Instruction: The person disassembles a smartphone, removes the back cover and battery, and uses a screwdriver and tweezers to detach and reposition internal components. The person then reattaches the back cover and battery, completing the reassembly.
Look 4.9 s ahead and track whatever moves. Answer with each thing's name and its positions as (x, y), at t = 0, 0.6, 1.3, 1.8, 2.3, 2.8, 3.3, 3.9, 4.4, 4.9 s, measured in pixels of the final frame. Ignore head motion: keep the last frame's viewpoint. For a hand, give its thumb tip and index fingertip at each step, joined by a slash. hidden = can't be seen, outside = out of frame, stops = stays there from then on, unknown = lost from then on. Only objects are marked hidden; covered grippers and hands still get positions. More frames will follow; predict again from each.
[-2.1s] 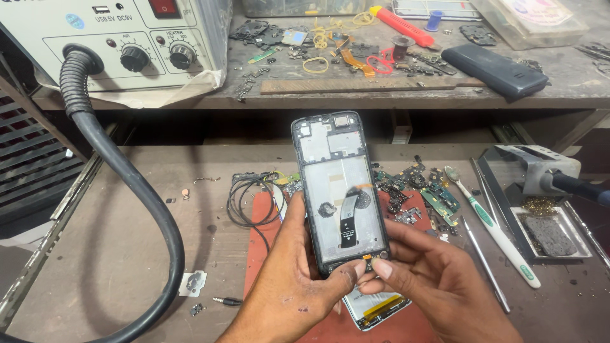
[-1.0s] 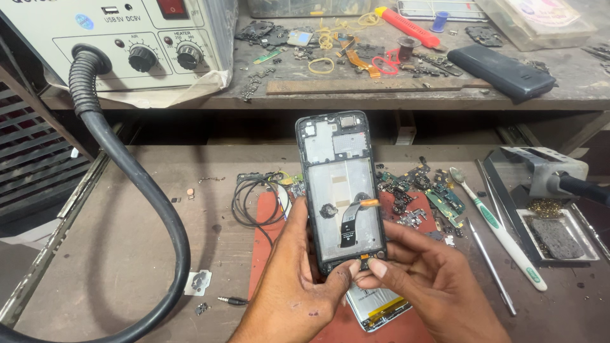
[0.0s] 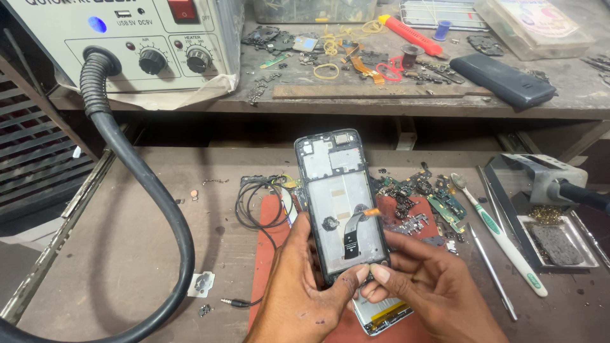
black and silver phone frame: (341, 208) (340, 231) (289, 222) (276, 222) (309, 230) (308, 229) (326, 236) (343, 229) (343, 226) (340, 224)
small black plastic cover strip: hidden (423, 244) (423, 244) (423, 244) (422, 244) (423, 249) (424, 241) (364, 295) (362, 294) (358, 292)
left hand: (362, 269)/(336, 205) (343, 228)/(342, 204) (289, 203)/(292, 187) (274, 202)/(277, 192) (308, 207)/(313, 194) (305, 207)/(312, 195) (321, 213)/(329, 198) (338, 210)/(342, 192) (340, 208)/(342, 193) (338, 206)/(340, 188)
right hand: (386, 283)/(379, 238) (385, 298)/(379, 263) (435, 250)/(433, 225) (449, 240)/(452, 216) (436, 253)/(433, 229) (445, 261)/(449, 247) (466, 254)/(460, 236) (407, 286)/(401, 271) (400, 289)/(395, 269) (391, 284)/(387, 268)

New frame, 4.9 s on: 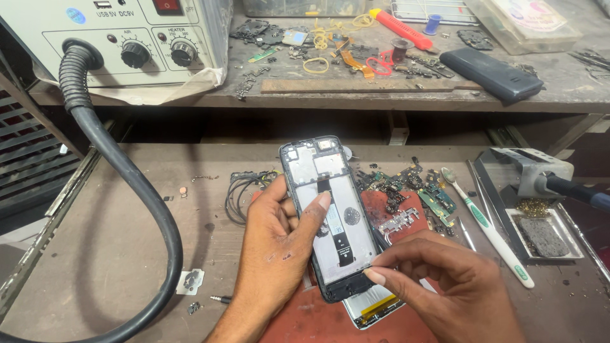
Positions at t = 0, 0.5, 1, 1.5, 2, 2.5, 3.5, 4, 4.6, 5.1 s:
black and silver phone frame: (330, 218) (329, 215) (343, 215) (344, 211) (344, 212) (345, 212) (358, 214) (361, 210) (373, 208) (341, 244)
small black plastic cover strip: (349, 286) (349, 284) (355, 283) (363, 276) (365, 275) (368, 276) (369, 273) (376, 268) (384, 276) (371, 308)
left hand: (327, 200)/(329, 182) (323, 196)/(325, 179) (347, 238)/(341, 191) (347, 281)/(341, 215) (354, 281)/(346, 220) (360, 275)/(353, 215) (352, 276)/(350, 230) (362, 273)/(362, 233) (362, 272)/(359, 234) (337, 236)/(320, 197)
right hand: (381, 277)/(378, 261) (376, 276)/(392, 238) (384, 272)/(388, 240) (397, 264)/(385, 238) (395, 271)/(390, 242) (388, 267)/(376, 243) (385, 271)/(393, 231) (392, 267)/(397, 230) (402, 271)/(413, 227) (392, 302)/(397, 252)

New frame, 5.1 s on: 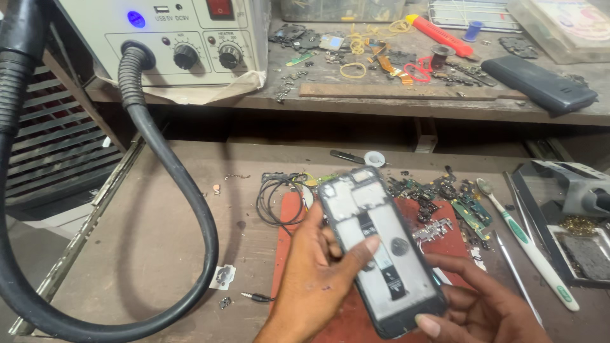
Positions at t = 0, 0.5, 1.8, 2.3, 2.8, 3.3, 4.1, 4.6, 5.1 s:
black and silver phone frame: (380, 252) (293, 235) (284, 249) (318, 268) (298, 263) (327, 296) (351, 315) (354, 322) (347, 287)
light blue back cover with battery: (409, 317) (409, 317) (379, 251) (378, 245) (398, 249) (402, 250) (411, 254) stops
small black plastic cover strip: (411, 319) (318, 297) (302, 315) (330, 335) (309, 326) hidden hidden hidden outside
left hand: (377, 243)/(359, 203) (289, 220)/(278, 186) (282, 232)/(278, 190) (313, 256)/(306, 223) (290, 248)/(263, 204) (319, 286)/(300, 233) (339, 285)/(328, 234) (347, 300)/(327, 250) (336, 265)/(313, 211)
right hand: (424, 316)/(431, 265) (413, 325)/(423, 286) (346, 313)/(342, 263) (374, 312)/(361, 270) (391, 304)/(377, 261) (383, 310)/(379, 263) (402, 340)/(393, 335) outside (386, 318)/(376, 299)

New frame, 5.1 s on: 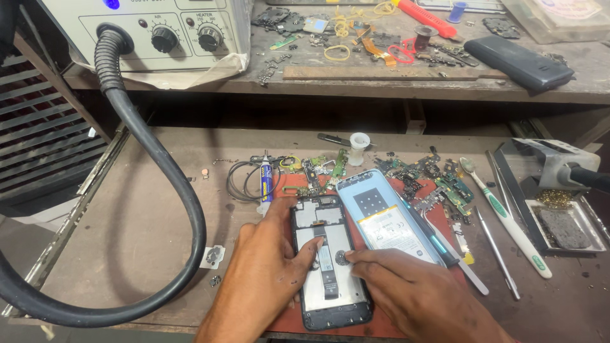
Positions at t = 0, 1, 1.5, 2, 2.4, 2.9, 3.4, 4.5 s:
black and silver phone frame: (330, 261) (328, 255) (328, 254) (325, 251) (325, 251) (332, 266) (340, 261) (318, 226)
dark gray power bank: (518, 63) (518, 63) (518, 63) (518, 63) (518, 63) (518, 63) (518, 63) (487, 81)
left hand: (319, 241)/(296, 190) (316, 233)/(302, 199) (310, 251)/(314, 213) (311, 236)/(310, 203) (319, 227)/(320, 207) (319, 236)/(317, 209) (364, 221)/(359, 199) (562, 22)/outside
right hand: (369, 290)/(360, 273) (379, 285)/(349, 261) (388, 271)/(373, 249) (355, 294)/(340, 272) (352, 291)/(340, 266) (422, 230)/(414, 193) (538, 145)/(570, 94) (537, 141)/(582, 69)

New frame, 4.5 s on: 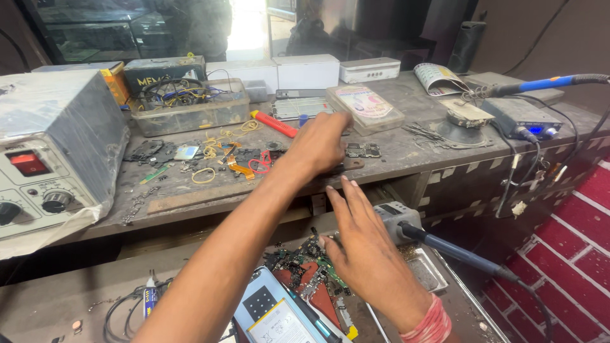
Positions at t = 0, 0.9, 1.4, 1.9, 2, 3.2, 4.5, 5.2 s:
dark gray power bank: (334, 166) (321, 156) (266, 168) stops
phone motherboard: (361, 151) (353, 135) (354, 136) (356, 131) (343, 151) (210, 289) (181, 301) (161, 317)
left hand: (337, 141)/(347, 124) (332, 127)/(346, 101) (334, 127)/(344, 110) (332, 129)/(331, 107) (317, 142)/(316, 122) (158, 312)/(155, 297) (151, 340)/(128, 285) outside/(140, 282)
right hand: (325, 240)/(334, 187) (320, 256)/(328, 202) (318, 262)/(325, 204) (319, 243)/(339, 194) (338, 221)/(369, 181) (252, 300)/(242, 289) (224, 302)/(227, 279) (226, 324)/(225, 299)

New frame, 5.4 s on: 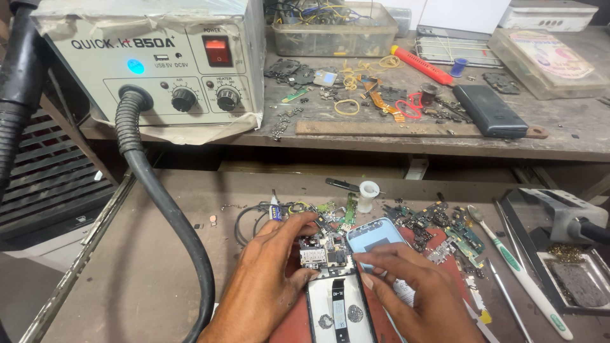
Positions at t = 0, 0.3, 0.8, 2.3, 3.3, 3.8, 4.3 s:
phone motherboard: (323, 250) (324, 253) (325, 258) (326, 260) stops
left hand: (314, 275)/(314, 213) (311, 279)/(313, 222) (304, 284)/(311, 257) (300, 266)/(309, 223) (314, 286)/(307, 227) (312, 288)/(298, 246) (310, 289)/(300, 251)
right hand: (369, 283)/(361, 259) (364, 293)/(352, 266) (358, 295)/(348, 271) (369, 295)/(349, 270) (384, 283)/(380, 243) (362, 309)/(377, 272) (357, 315)/(369, 280)

